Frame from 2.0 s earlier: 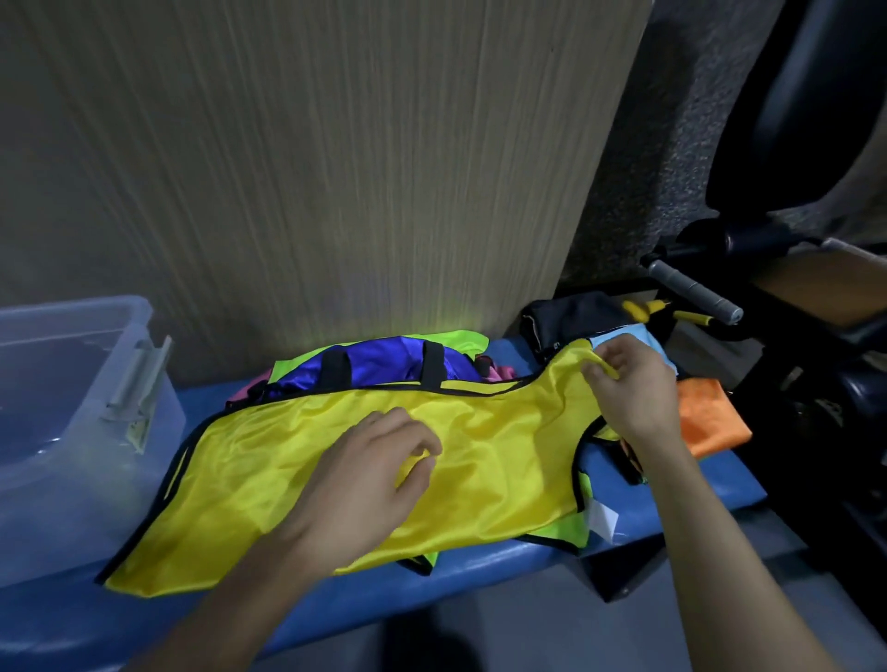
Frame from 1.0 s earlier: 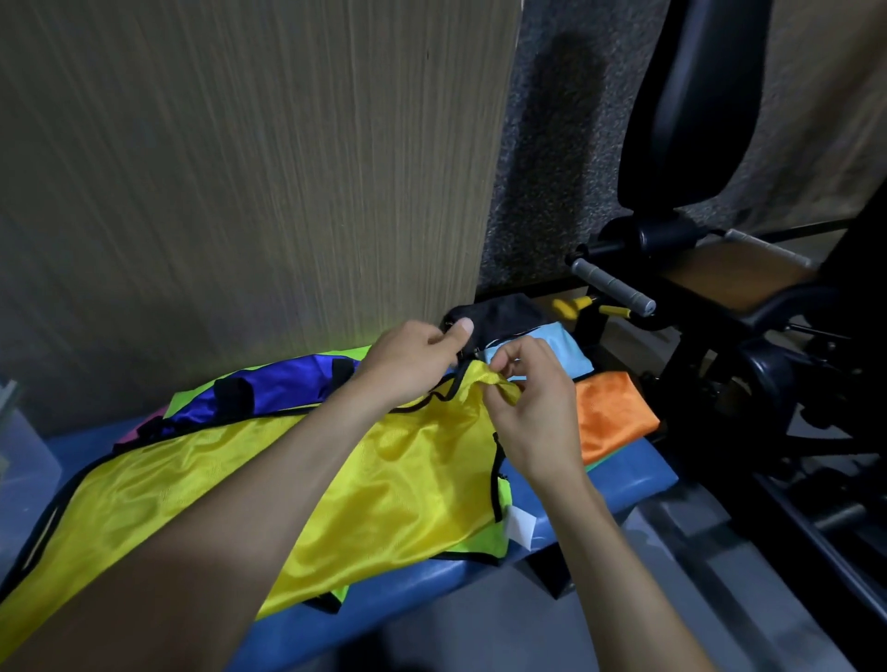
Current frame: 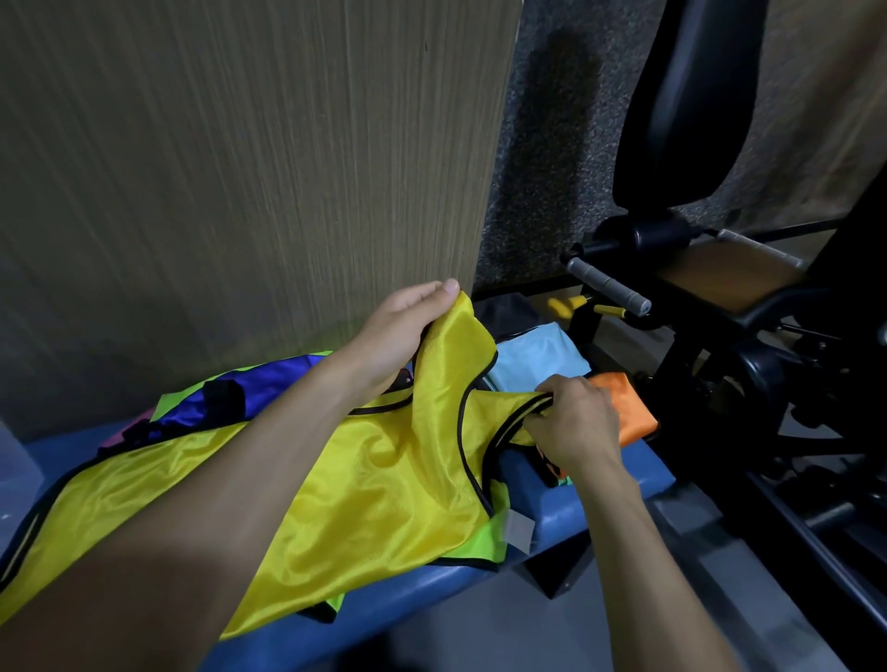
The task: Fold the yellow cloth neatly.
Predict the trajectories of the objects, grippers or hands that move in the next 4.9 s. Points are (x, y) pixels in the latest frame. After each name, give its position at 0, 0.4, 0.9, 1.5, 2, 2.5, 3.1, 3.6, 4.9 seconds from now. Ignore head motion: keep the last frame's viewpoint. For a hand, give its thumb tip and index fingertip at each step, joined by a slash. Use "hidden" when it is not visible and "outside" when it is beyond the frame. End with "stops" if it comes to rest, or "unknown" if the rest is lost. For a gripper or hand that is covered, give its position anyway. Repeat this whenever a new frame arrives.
yellow vest with black trim: (360, 492) (343, 494) (323, 511) (338, 508) (348, 506) (345, 504) (366, 497) (370, 499) (338, 491)
left hand: (461, 289)/(468, 329) (445, 282)/(444, 325) (433, 320)/(442, 335) (452, 315)/(447, 339) (485, 304)/(481, 319) (469, 367)/(478, 346) (493, 332)/(497, 310) (516, 331)/(503, 320) (373, 403)/(403, 381)
right hand: (536, 415)/(540, 389) (511, 371)/(503, 375) (451, 376)/(477, 396) (453, 392)/(479, 386) (491, 353)/(503, 383) (518, 364)/(510, 365) (523, 360)/(500, 340) (523, 369)/(518, 353) (538, 335)/(539, 344)

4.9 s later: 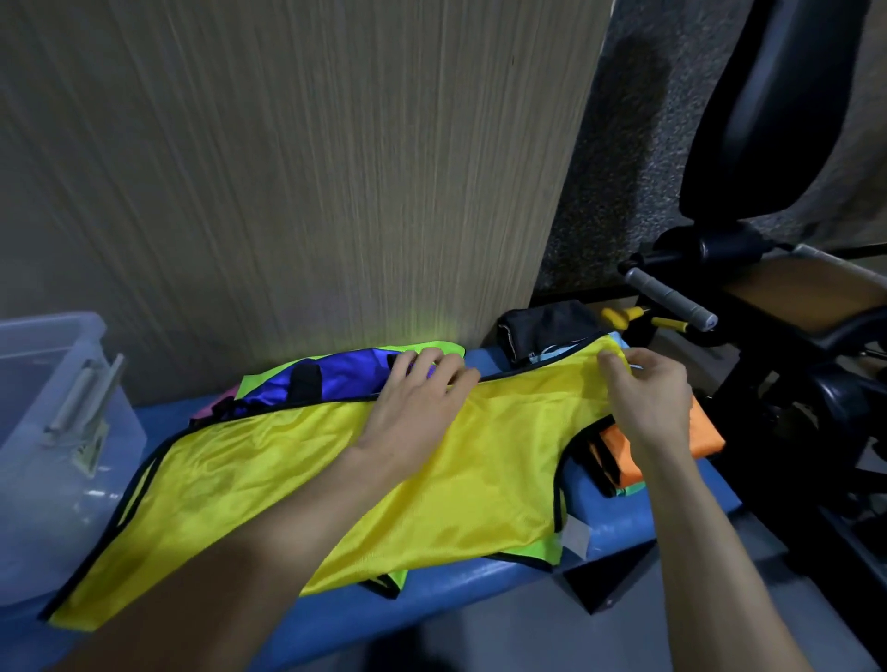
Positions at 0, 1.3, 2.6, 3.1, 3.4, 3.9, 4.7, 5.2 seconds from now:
yellow vest with black trim: (402, 478) (338, 480) (293, 499) (293, 501) (293, 497) (290, 494) (295, 490) (278, 496)
left hand: (437, 398)/(465, 379) (420, 512)/(433, 444) (131, 446)/(142, 447) (134, 459)/(139, 406) (129, 460)/(143, 402) (130, 461)/(147, 403) (142, 463)/(151, 405) (278, 494)/(262, 435)
right hand: (605, 342)/(605, 352) (521, 286)/(521, 301) (353, 417)/(348, 409) (344, 392)/(348, 384) (379, 399)/(382, 391) (376, 402)/(369, 399) (393, 379)/(390, 373) (358, 426)/(399, 463)

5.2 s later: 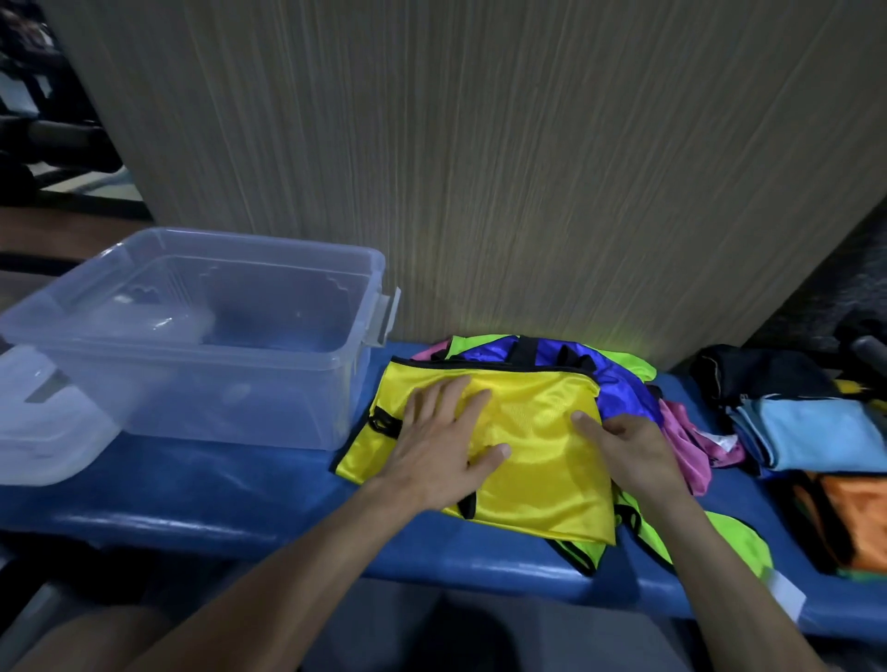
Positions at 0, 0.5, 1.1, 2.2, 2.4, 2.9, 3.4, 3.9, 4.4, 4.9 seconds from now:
yellow vest with black trim: (492, 446) (494, 451) (525, 457) (441, 439) (442, 436) (442, 446) (442, 442) (444, 455) (487, 502) (450, 460)
left hand: (504, 444)/(487, 390) (501, 454)/(480, 382) (555, 512)/(540, 406) (412, 375)/(409, 361) (408, 378)/(403, 365) (415, 531)/(433, 486) (377, 512)/(429, 483) (389, 487)/(425, 475) (426, 382)/(446, 367) (405, 387)/(420, 380)
right hand: (575, 410)/(602, 456) (567, 423)/(575, 430) (599, 413)/(609, 403) (429, 536)/(459, 484) (459, 534)/(468, 513) (495, 541)/(472, 510) (505, 555)/(493, 535) (466, 533)/(465, 499) (522, 428)/(507, 423) (490, 515)/(506, 458)

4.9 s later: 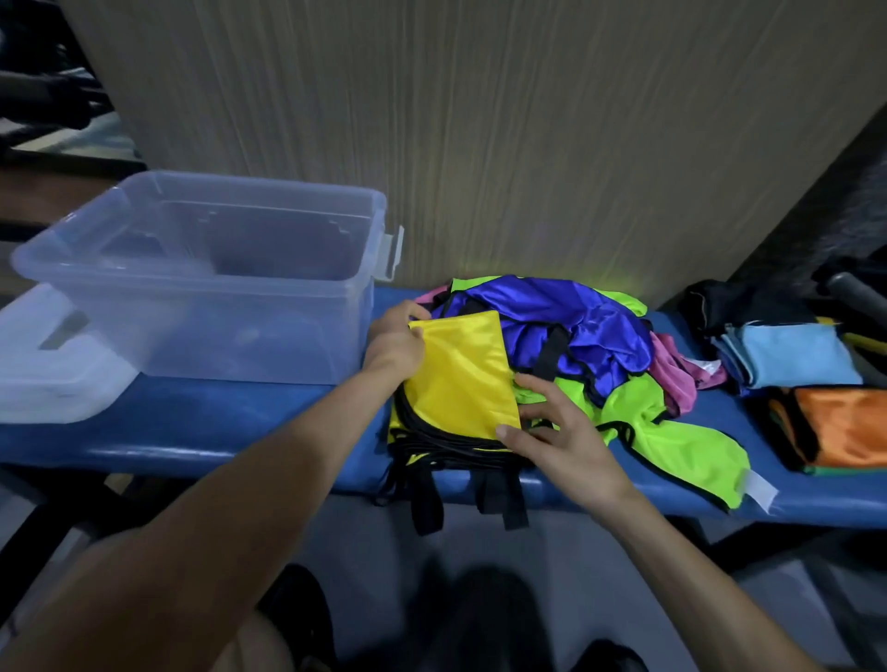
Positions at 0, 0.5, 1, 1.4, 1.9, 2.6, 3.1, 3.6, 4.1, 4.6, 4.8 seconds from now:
left hand: (410, 326)/(424, 319) (443, 403)/(448, 374) (448, 462)/(469, 442) (418, 541)/(461, 437) (402, 492)/(455, 432) (415, 492)/(474, 441) (424, 494)/(469, 452) (425, 508)/(474, 445) (400, 477)/(427, 425) (415, 401)/(398, 404) (392, 416)/(380, 387)
right hand: (498, 428)/(511, 380) (495, 467)/(504, 432) (509, 460)/(523, 465) (507, 464)/(516, 464) (519, 522)/(510, 446) (482, 500)/(479, 458) (480, 475)/(499, 474) (472, 446)/(506, 419) (465, 478)/(489, 451) (473, 460)/(480, 432) (472, 451)/(480, 433)

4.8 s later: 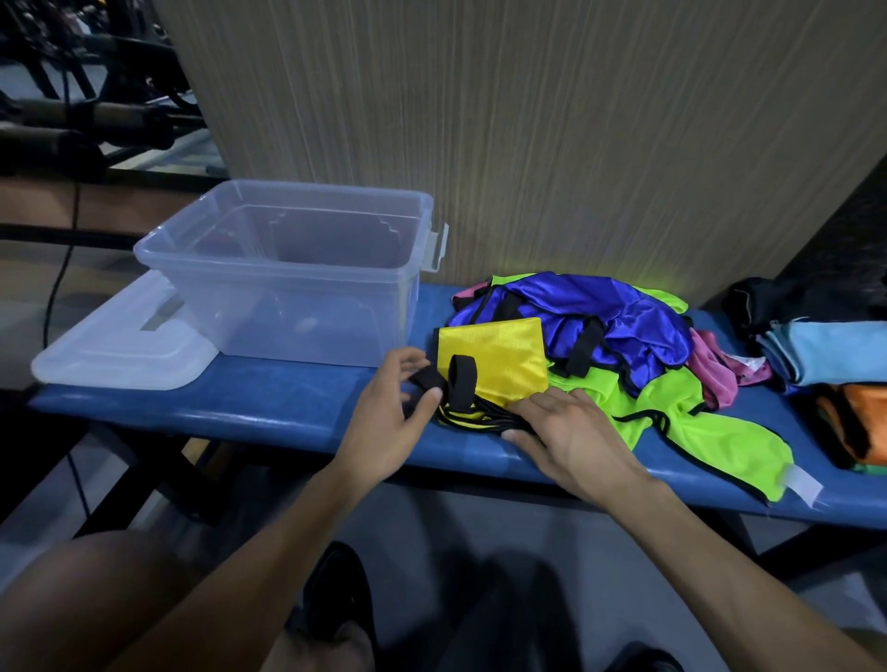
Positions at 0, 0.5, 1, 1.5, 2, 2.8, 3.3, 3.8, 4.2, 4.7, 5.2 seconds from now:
yellow vest with black trim: (492, 371) (494, 367) (494, 370) (491, 378) (491, 381) (489, 384) (485, 386) (484, 385) (483, 380) (489, 410) (490, 397)
left hand: (435, 392)/(425, 366) (456, 410)/(468, 403) (445, 414)/(457, 407) (428, 411)/(422, 425) (437, 449)/(442, 449) (442, 451)/(440, 449) (444, 412)/(426, 434) (443, 409)/(442, 386) (450, 462)/(450, 410) (436, 417)/(432, 427) (442, 364)/(421, 403)
right hand: (507, 428)/(515, 416) (511, 417)/(519, 422) (513, 419)/(520, 425) (508, 446)/(512, 420) (505, 456)/(505, 399) (491, 469)/(496, 413) (494, 476)/(497, 418) (518, 465)/(508, 416) (530, 456)/(508, 417) (526, 444)/(517, 417) (527, 370)/(522, 374)

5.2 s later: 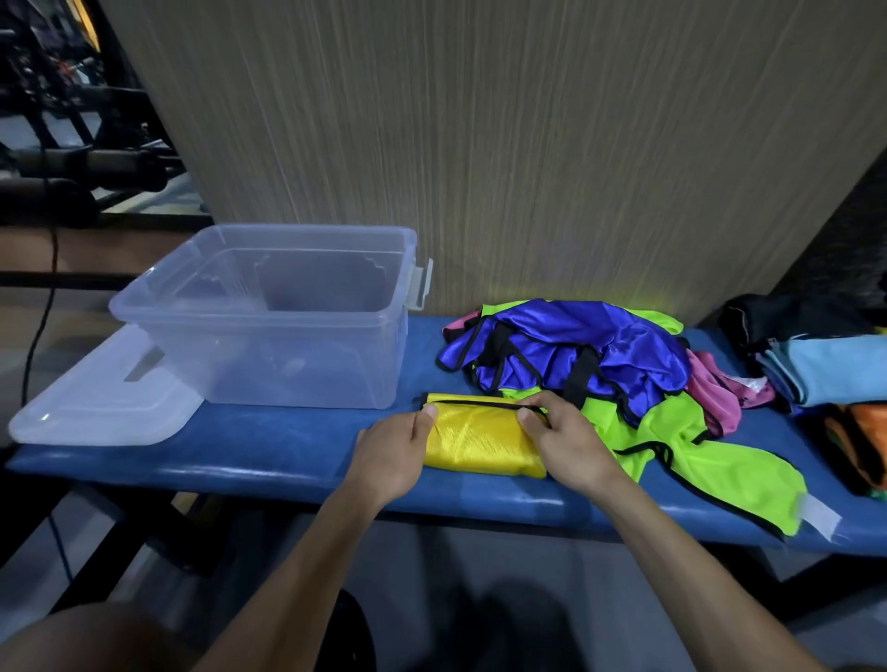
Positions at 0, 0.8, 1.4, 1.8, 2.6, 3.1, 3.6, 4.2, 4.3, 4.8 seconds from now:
yellow vest with black trim: (484, 436) (476, 434) (486, 435) (487, 434) (539, 448) (707, 426) (827, 403) (780, 343) (733, 331) (674, 331)
pile of blue, green and pink vests: (589, 380) (589, 380) (589, 380) (589, 380) (589, 380) (589, 380) (589, 380) (538, 366) (520, 363) (503, 353)
left hand: (431, 403)/(411, 446) (433, 411)/(426, 388) (464, 431)/(463, 389) (455, 423)/(459, 383) (495, 439)/(495, 443) (651, 396)/(660, 391) (776, 375)/(779, 390) (658, 429)/(655, 378) (624, 426)/(627, 376) (597, 420)/(613, 374)
right hand: (520, 406)/(515, 409) (518, 399)/(532, 393) (518, 393)/(543, 413) (518, 387)/(539, 413) (562, 382)/(580, 382) (755, 361)/(753, 367) (870, 356)/outside (824, 301)/(854, 290) (775, 290)/(798, 280) (724, 321)/(729, 309)

